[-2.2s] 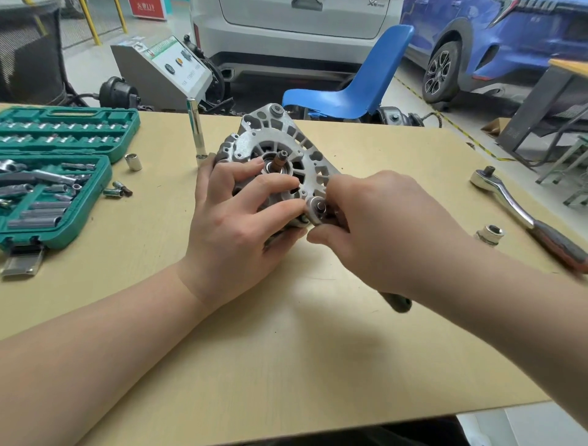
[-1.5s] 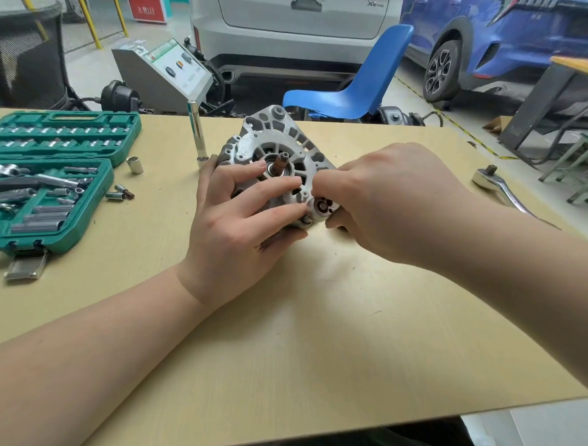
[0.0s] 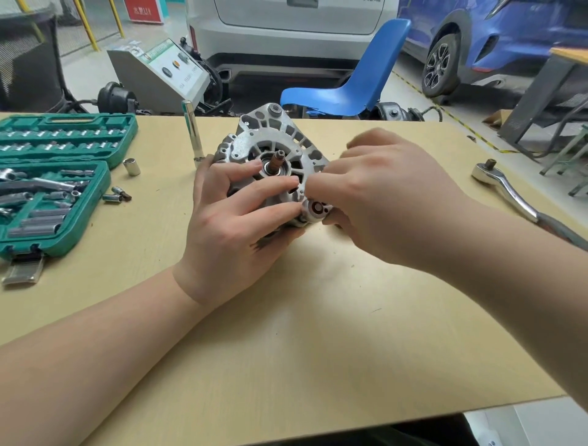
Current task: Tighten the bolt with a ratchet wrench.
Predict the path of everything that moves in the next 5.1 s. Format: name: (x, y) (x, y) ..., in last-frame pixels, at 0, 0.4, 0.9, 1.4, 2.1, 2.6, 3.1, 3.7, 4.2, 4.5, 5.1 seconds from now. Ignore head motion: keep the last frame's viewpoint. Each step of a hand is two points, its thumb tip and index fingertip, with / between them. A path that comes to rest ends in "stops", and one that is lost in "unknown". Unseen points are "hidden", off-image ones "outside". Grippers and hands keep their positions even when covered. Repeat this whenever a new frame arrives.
small ratchet wrench with dark green handle: (328, 202) (325, 203) (321, 217) (324, 205) (335, 167) (342, 277) (326, 202) (318, 219) (370, 193) (337, 228) (357, 197)
left hand: (297, 215)/(290, 202) (295, 214)/(291, 203) (297, 216)/(288, 205) (295, 216)/(289, 204) (298, 215)/(291, 201) (297, 219)/(288, 205) (298, 212)/(291, 202) (297, 215)/(289, 199) (231, 175)/(226, 139) (233, 178)/(232, 138) (265, 210)/(237, 146)
right hand: (337, 204)/(326, 205) (330, 202)/(324, 206) (298, 230)/(322, 219) (326, 203)/(311, 203) (330, 200)/(319, 202) (292, 234)/(328, 230) (338, 203)/(318, 209) (299, 224)/(326, 212) (346, 189)/(335, 175) (318, 233)/(310, 217) (344, 203)/(331, 180)

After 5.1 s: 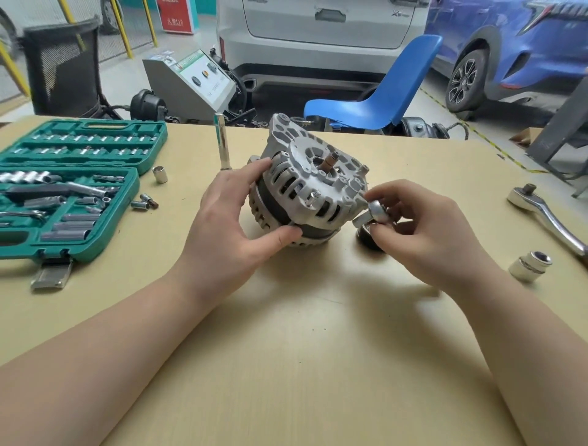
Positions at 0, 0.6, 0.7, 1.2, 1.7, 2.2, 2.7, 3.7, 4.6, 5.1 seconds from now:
small ratchet wrench with dark green handle: (390, 221) (338, 172) (341, 155) (377, 162) (401, 199) (357, 169) (365, 249) (371, 163) (362, 249) (395, 216)
left hand: (294, 229)/(269, 162) (293, 227)/(270, 161) (294, 228)/(269, 161) (325, 199)/(310, 184) (313, 191)/(314, 186) (315, 191)/(315, 184) (317, 187)/(316, 179) (311, 191)/(311, 185) (314, 191)/(308, 183) (314, 197)/(303, 185)
right hand: (376, 226)/(364, 201) (319, 185)/(301, 165) (328, 170)/(310, 149) (334, 192)/(308, 170) (335, 196)/(333, 164) (333, 195)/(328, 172) (309, 183)/(321, 169) (336, 192)/(315, 172) (303, 178)/(330, 174) (316, 195)/(317, 168)

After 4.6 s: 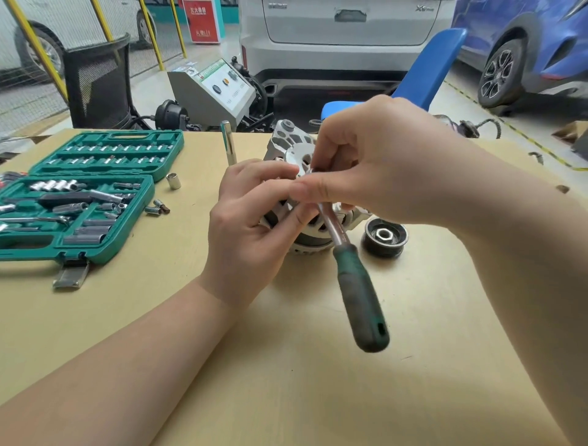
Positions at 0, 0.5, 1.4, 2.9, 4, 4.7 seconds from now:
small ratchet wrench with dark green handle: (347, 258) (383, 224) (368, 245) (370, 216) (363, 251) (365, 254)
left hand: (306, 197)/(302, 189) (309, 203)/(298, 191) (299, 200)/(297, 192) (300, 207)/(288, 204) (302, 206)/(291, 193) (298, 209)/(287, 201)
right hand: (284, 187)/(317, 181) (299, 203)/(304, 175) (294, 200)/(305, 188) (301, 203)/(318, 188) (281, 195)/(321, 193) (283, 211)/(316, 197)

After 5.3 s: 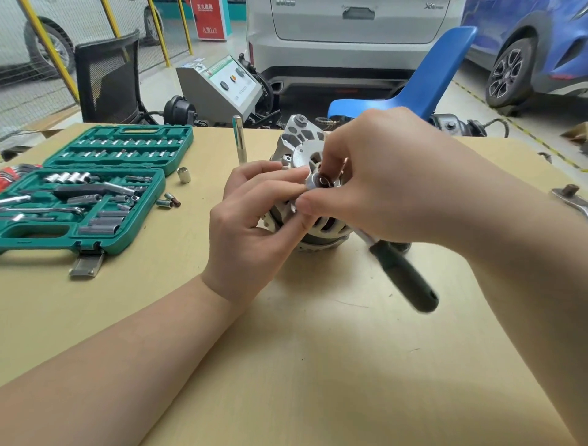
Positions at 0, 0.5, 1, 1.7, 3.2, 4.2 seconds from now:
small ratchet wrench with dark green handle: (378, 246) (338, 177) (347, 166) (333, 175) (372, 244) (370, 175)
left hand: (310, 203)/(304, 198) (307, 204)/(301, 195) (313, 202)/(303, 197) (311, 199)/(303, 193) (309, 202)/(304, 186) (311, 200)/(304, 191)
right hand: (297, 196)/(330, 192) (300, 202)/(316, 181) (310, 199)/(309, 177) (301, 190)/(314, 175) (298, 181)/(336, 186) (326, 196)/(306, 177)

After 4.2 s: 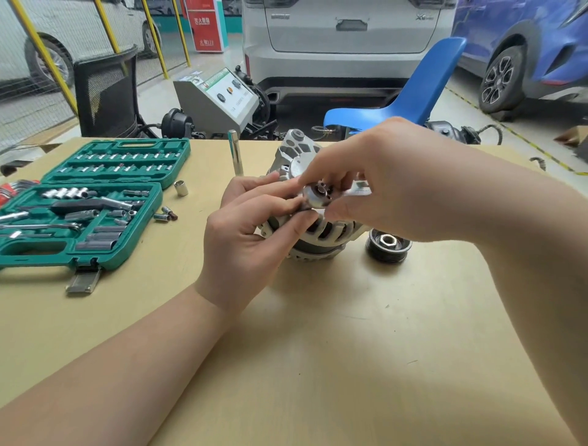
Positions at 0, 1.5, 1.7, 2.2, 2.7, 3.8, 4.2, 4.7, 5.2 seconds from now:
small ratchet wrench with dark green handle: (362, 190) (336, 188) (326, 195) (341, 185) (369, 253) (324, 193) (325, 196) stops
right hand: (319, 211)/(299, 193) (319, 206)/(311, 193) (306, 209)/(308, 196) (312, 202)/(305, 197) (293, 207)/(323, 204) (295, 212)/(312, 197) (300, 213)/(321, 203) (296, 210)/(310, 198) (292, 208)/(287, 181)

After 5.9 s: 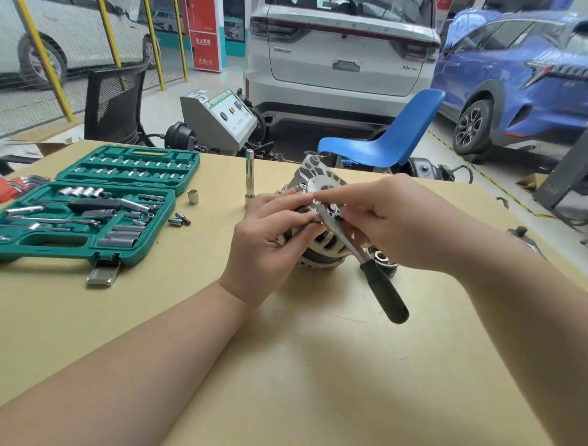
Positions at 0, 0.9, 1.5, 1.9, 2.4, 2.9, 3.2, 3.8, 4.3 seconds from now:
small ratchet wrench with dark green handle: (364, 259) (360, 260) (351, 273) (347, 263) (340, 182) (320, 231) (386, 255) (337, 269) (385, 248)
left hand: (311, 226)/(311, 214) (318, 231)/(310, 216) (331, 254)/(307, 173) (341, 249)/(317, 174) (354, 249)/(321, 175) (339, 230)/(315, 176) (344, 227)/(316, 172) (344, 225)/(325, 176) (334, 229)/(330, 208)
right hand: (343, 206)/(305, 198) (339, 212)/(304, 210) (336, 217)/(320, 224) (342, 218)/(320, 219) (328, 196)/(351, 222) (338, 227)/(335, 215) (363, 208)/(351, 213) (364, 239)/(365, 235) (356, 220)/(351, 198)

